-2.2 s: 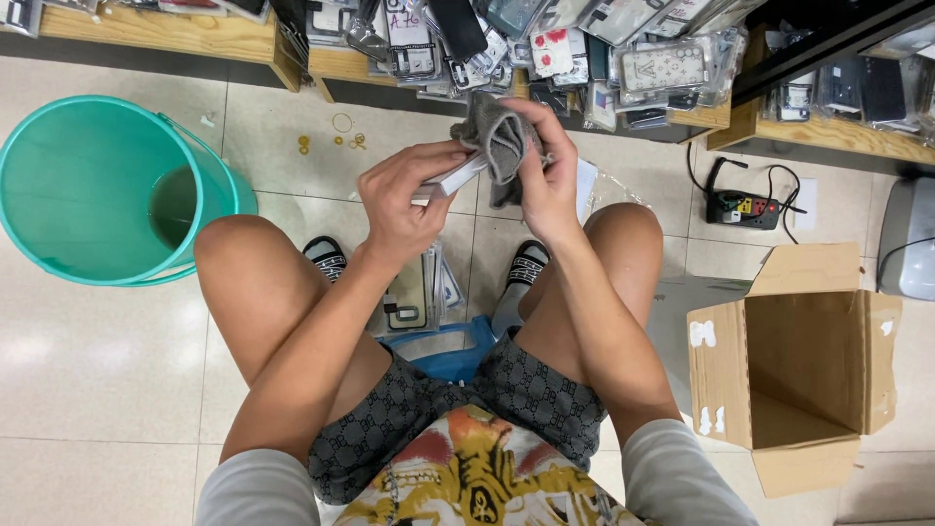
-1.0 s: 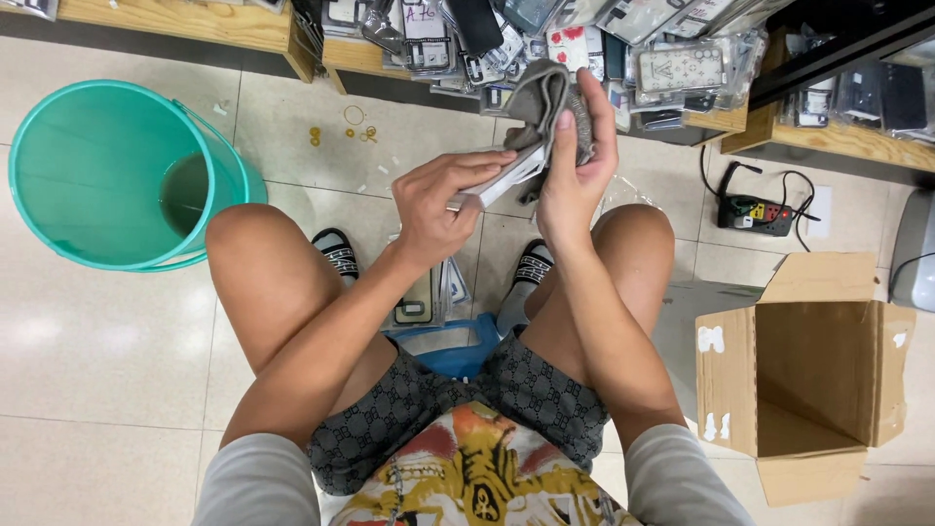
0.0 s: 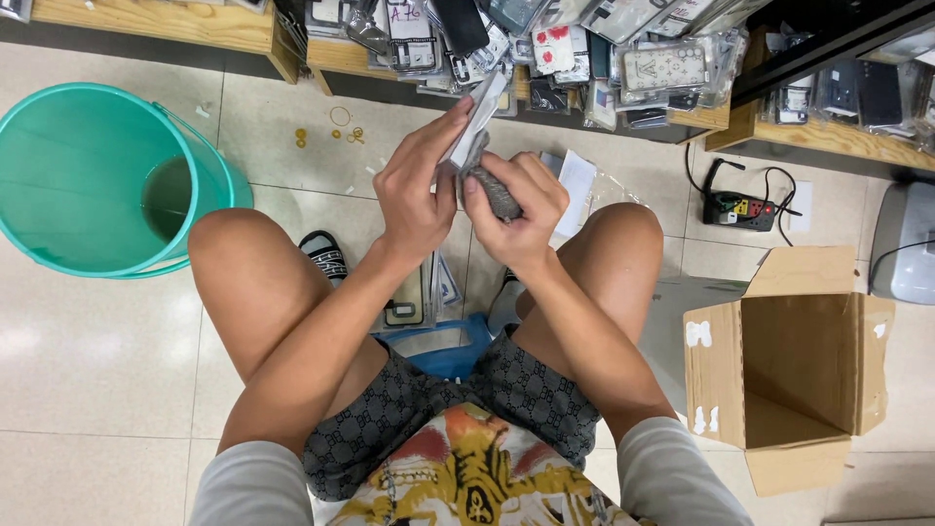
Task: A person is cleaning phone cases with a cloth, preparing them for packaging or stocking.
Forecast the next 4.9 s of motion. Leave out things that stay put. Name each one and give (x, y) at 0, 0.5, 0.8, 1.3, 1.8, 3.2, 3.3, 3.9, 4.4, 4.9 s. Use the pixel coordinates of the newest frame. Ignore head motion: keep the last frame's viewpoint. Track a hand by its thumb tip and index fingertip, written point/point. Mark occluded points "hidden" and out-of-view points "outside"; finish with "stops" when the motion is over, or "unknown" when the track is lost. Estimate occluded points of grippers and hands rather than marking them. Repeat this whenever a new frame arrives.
gray cleaning cloth: (492, 190) (520, 173) (520, 176) (510, 189) (501, 188) (560, 186) (566, 179) (613, 151) (514, 172) (498, 181)
phone case in clear box with white sticker: (470, 131) (472, 138) (427, 137) (418, 134) (421, 138) (454, 158) (462, 165) (455, 153) (446, 174) (451, 197)
left hand: (454, 147)/(471, 116) (463, 156)/(485, 129) (450, 144)/(480, 121) (441, 135)/(480, 119) (445, 134)/(478, 119) (475, 165)/(497, 149) (482, 171)/(499, 157) (448, 157)/(458, 134) (446, 148)/(433, 99) (493, 238)/(477, 113)
right hand: (467, 174)/(474, 158) (503, 152)/(509, 129) (502, 158)/(507, 142) (495, 168)/(492, 152) (482, 175)/(478, 154) (546, 200)/(531, 175) (575, 171)/(556, 151) (660, 129)/(652, 136) (507, 159)/(495, 153) (479, 163)/(471, 144)

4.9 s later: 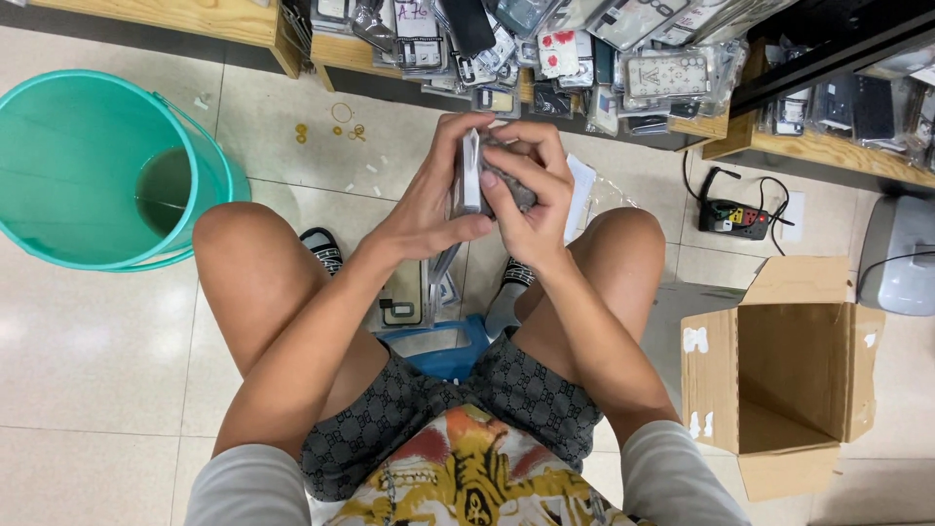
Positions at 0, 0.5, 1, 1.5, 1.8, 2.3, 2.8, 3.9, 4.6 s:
gray cleaning cloth: (510, 183) (513, 196) (520, 205) (528, 171) (521, 187) (517, 188) (516, 188) (527, 182) (505, 193)
phone case in clear box with white sticker: (462, 197) (464, 203) (459, 207) (465, 202) (452, 200) (442, 211) (451, 194) (389, 171) (379, 170)
left hand: (503, 240)/(490, 114) (482, 244)/(493, 139) (486, 252)/(493, 151) (490, 250)/(493, 147) (489, 245)/(484, 145) (471, 259)/(486, 166) (494, 240)/(486, 143) (480, 203)/(451, 108) (454, 177)/(466, 122)
right hand: (491, 164)/(483, 144) (497, 185)/(491, 174) (490, 209)/(485, 205) (510, 164)/(500, 154) (498, 180)/(488, 170) (493, 191)/(479, 187) (497, 172)/(486, 161) (522, 173)/(506, 163) (485, 183)/(478, 153)

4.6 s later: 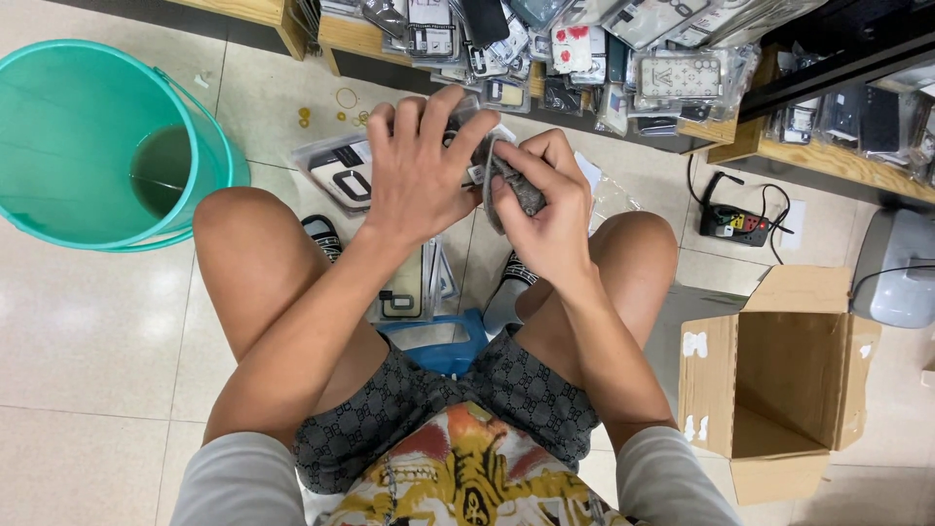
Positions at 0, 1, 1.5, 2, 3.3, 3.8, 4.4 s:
gray cleaning cloth: (514, 187) (531, 177) (546, 152) (543, 122) (165, 170) stops
phone case in clear box with white sticker: (392, 158) (423, 144) (448, 207) (410, 263) (417, 269) (429, 281) (451, 220)
stack of boxed phone cases: (403, 281) (403, 281) (403, 281) (403, 281) (403, 281) (440, 271) (463, 186)
left hand: (467, 169)/(486, 112) (509, 175)/(457, 78) (450, 179)/(437, 129) (400, 235)/(393, 215) (398, 227)/(355, 229) (403, 235)/(419, 267) (427, 163)/(443, 194)
right hand: (502, 176)/(497, 145) (546, 140)/(520, 150) (559, 116)/(543, 113) (567, 101)/(538, 90) (436, 240)/(454, 227) (453, 263)/(462, 274) (485, 194)/(472, 211)

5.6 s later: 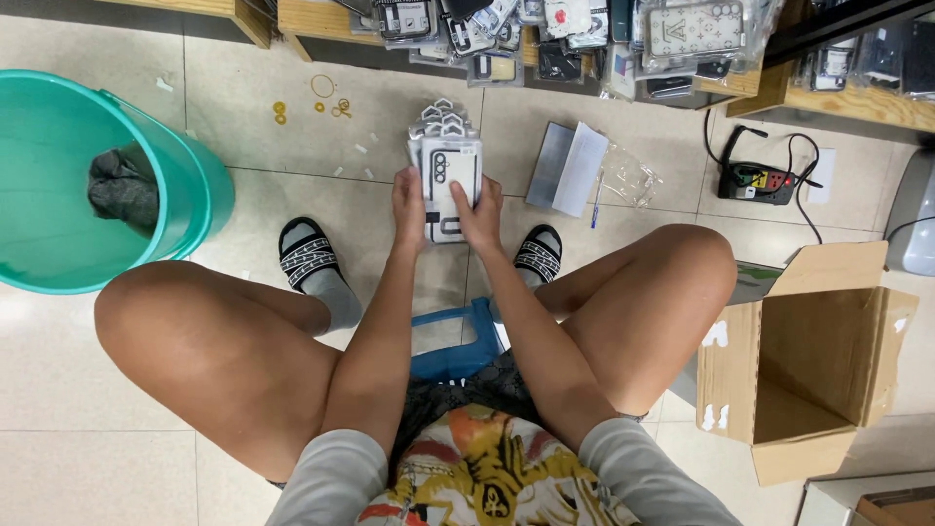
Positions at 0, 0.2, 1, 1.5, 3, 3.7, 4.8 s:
phone case in clear box with white sticker: (450, 187) (437, 186) (460, 175) (456, 166) hidden hidden hidden
stack of boxed phone cases: (444, 183) (439, 184) (387, 193) (396, 191) (389, 194) (376, 194) (460, 164)
phone case in clear box: hidden hidden (389, 189) (403, 181) (444, 161) (444, 143) hidden
left hand: (424, 164)/(421, 161) (421, 165)/(426, 161) (360, 166)/(370, 169) (347, 158)/(374, 155) (371, 175)/(366, 168) (352, 178)/(372, 176) (328, 166)/(331, 64)
right hand: (453, 180)/(478, 173) (450, 172)/(466, 165) (475, 186)/(489, 177) (427, 184)/(434, 169) (443, 196)/(478, 179) (469, 169)/(473, 171) (460, 219)/(525, 112)

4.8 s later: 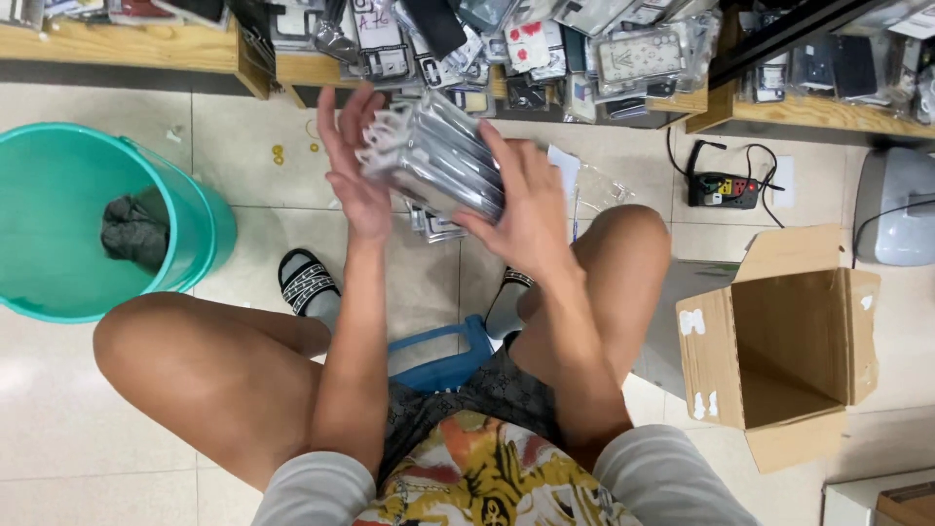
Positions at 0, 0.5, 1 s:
stack of boxed phone cases: (443, 158) (593, 256) (641, 293)
left hand: (334, 170)/(333, 92) (588, 266)/(599, 203) (592, 260)/(615, 204)
right hand: (447, 212)/(495, 118) (583, 321)/(617, 231) (785, 355)/(750, 236)

